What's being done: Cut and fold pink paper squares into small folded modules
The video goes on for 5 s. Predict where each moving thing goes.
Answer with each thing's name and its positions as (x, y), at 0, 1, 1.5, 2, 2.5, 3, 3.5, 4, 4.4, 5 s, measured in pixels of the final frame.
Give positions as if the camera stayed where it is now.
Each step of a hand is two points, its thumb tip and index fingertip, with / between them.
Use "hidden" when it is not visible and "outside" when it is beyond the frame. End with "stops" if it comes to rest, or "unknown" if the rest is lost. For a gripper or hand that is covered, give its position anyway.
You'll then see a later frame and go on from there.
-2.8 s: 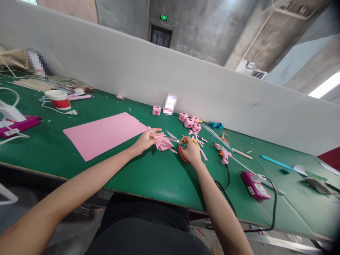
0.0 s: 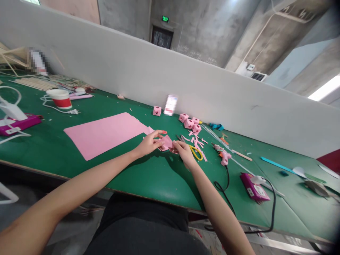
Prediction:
left hand: (166, 141)/(166, 134) (167, 148)/(167, 132) (169, 148)/(168, 135) (169, 148)/(167, 137) (168, 146)/(167, 135) (169, 145)/(167, 134) (169, 147)/(168, 135) (167, 143)/(169, 135) stops
right hand: (172, 141)/(172, 148) (172, 142)/(172, 147) (173, 141)/(173, 147) (173, 141)/(172, 142) (172, 142)/(170, 143) (170, 144)/(169, 141) (168, 144)/(167, 142) (169, 144)/(168, 141) (170, 143)/(168, 144) (168, 145)/(168, 146)

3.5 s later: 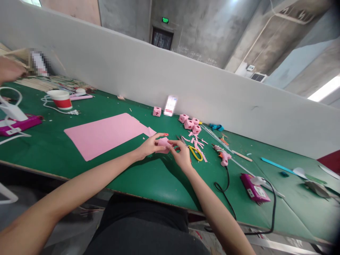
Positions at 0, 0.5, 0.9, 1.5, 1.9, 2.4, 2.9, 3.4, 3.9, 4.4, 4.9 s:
pink paper square: (164, 142) (164, 143) (164, 142) (164, 149) (165, 148) (165, 148) (165, 148) (166, 148) (165, 150) stops
left hand: (169, 147)/(168, 135) (167, 144)/(169, 135) (168, 142)/(166, 135) (167, 145)/(166, 136) (167, 144)/(166, 136) (166, 144)/(165, 136) (167, 144)/(166, 134) (168, 145)/(167, 135) (167, 145)/(169, 137) (160, 142)/(163, 134) (168, 143)/(169, 135)
right hand: (168, 145)/(167, 142) (168, 144)/(167, 141) (169, 144)/(168, 145) (168, 145)/(167, 147) (170, 144)/(169, 146) (174, 143)/(173, 142) (179, 142)/(178, 143) (175, 143)/(173, 145) (168, 146)/(167, 148) stops

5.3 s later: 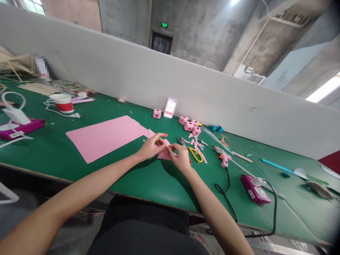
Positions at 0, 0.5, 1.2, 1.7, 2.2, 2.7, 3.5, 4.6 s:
left hand: (166, 146)/(168, 137) (162, 139)/(162, 135) (165, 141)/(164, 137) (167, 144)/(165, 138) stops
right hand: (168, 147)/(167, 151) (172, 144)/(171, 147) (168, 148)/(167, 147) (170, 146)/(172, 141) (166, 148)/(166, 149) (167, 146)/(167, 150) stops

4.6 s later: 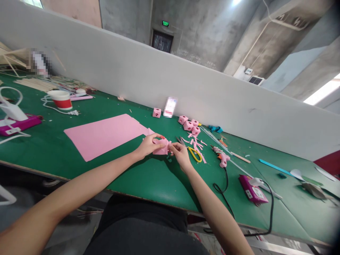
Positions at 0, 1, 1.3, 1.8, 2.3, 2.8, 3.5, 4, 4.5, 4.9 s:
thin pink paper strip: (169, 145) (168, 143) (168, 143) (170, 141) (174, 140) (182, 143) stops
left hand: (166, 144)/(164, 139) (167, 146)/(164, 140) (167, 146)/(165, 139) (166, 144)/(163, 137) (165, 143)/(163, 137) (163, 139)/(162, 136) (166, 144)/(164, 138) (164, 143)/(162, 136) (146, 130)/(147, 122) (144, 130)/(144, 119)
right hand: (169, 144)/(169, 147) (166, 147)/(167, 149) (167, 145)/(168, 149) (169, 144)/(169, 147) (173, 143)/(174, 142) (179, 142)/(179, 138) (167, 146)/(167, 151) (170, 144)/(170, 150) (169, 145)/(168, 150) (165, 149)/(166, 152)

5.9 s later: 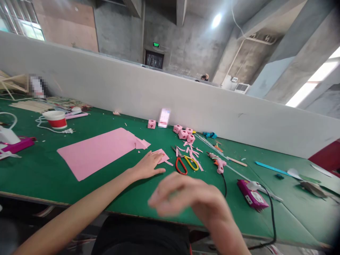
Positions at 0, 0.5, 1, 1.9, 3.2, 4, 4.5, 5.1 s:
pink paper square: (162, 155) (162, 155) (162, 155) hidden (161, 152) (168, 150) stops
left hand: (164, 169)/(165, 157) (161, 166)/(163, 162) (161, 163)/(164, 159) (162, 158)/(167, 152) (162, 150)/(161, 151) (165, 152)/(163, 151) (164, 151)/(163, 151) (167, 157)/(166, 154)
right hand: outside/(159, 218) (161, 159)/(160, 151) (162, 161)/(159, 153) (164, 160)/(161, 156) (165, 156)/(166, 149) (169, 152)/(169, 153) (167, 153)/(169, 155) (166, 154)/(166, 153)

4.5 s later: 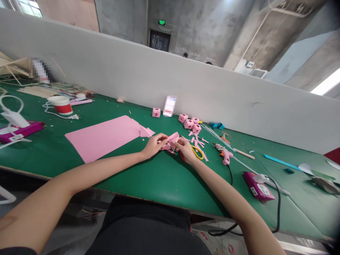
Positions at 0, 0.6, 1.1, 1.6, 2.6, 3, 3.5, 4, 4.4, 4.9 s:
left hand: (169, 140)/(168, 140) (172, 146)/(171, 143) (174, 151)/(172, 141) (171, 142)/(169, 137) (169, 141)/(166, 134) stops

